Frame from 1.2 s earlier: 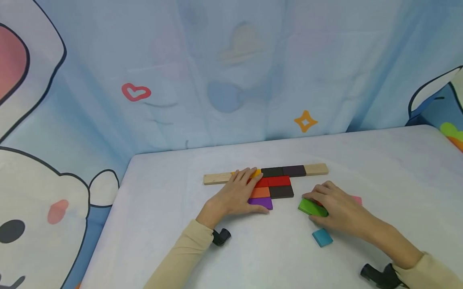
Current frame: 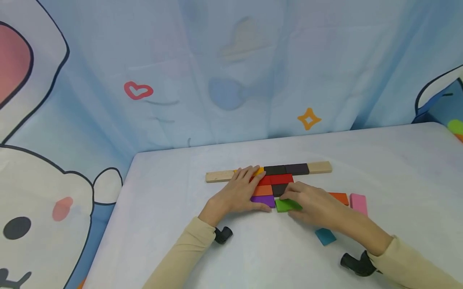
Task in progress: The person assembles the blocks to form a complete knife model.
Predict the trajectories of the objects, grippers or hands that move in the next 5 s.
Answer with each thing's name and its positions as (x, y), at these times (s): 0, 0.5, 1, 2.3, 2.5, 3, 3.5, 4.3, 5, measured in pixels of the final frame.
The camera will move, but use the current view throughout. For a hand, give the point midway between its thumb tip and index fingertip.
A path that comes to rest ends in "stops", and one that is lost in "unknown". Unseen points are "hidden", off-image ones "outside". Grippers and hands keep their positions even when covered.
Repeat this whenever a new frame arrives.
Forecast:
orange rectangular block: (336, 198) (336, 198) (336, 198) (333, 198) (333, 198) (330, 197) (311, 177) (305, 179) (304, 179)
right hand: (294, 206) (295, 203) (292, 201) (331, 198) (336, 199) (332, 199) (315, 179) (309, 180) (309, 180)

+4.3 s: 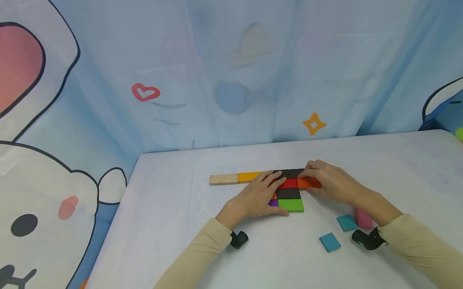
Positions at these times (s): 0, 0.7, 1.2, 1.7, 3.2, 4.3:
pink rectangular block: (364, 218) (364, 218) (364, 218) (371, 219) (312, 194) (310, 193)
right hand: (314, 184) (314, 184) (340, 202) (375, 223) (317, 194) (326, 208)

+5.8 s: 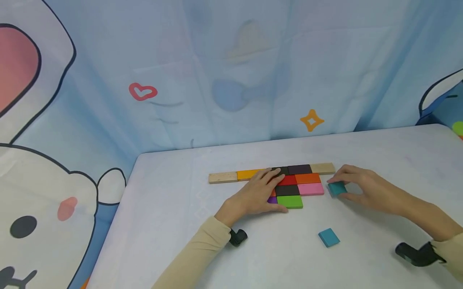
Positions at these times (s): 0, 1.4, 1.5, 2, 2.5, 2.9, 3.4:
teal square block: (329, 238) (329, 238) (329, 238) (329, 238) (330, 227) (320, 210) (309, 200)

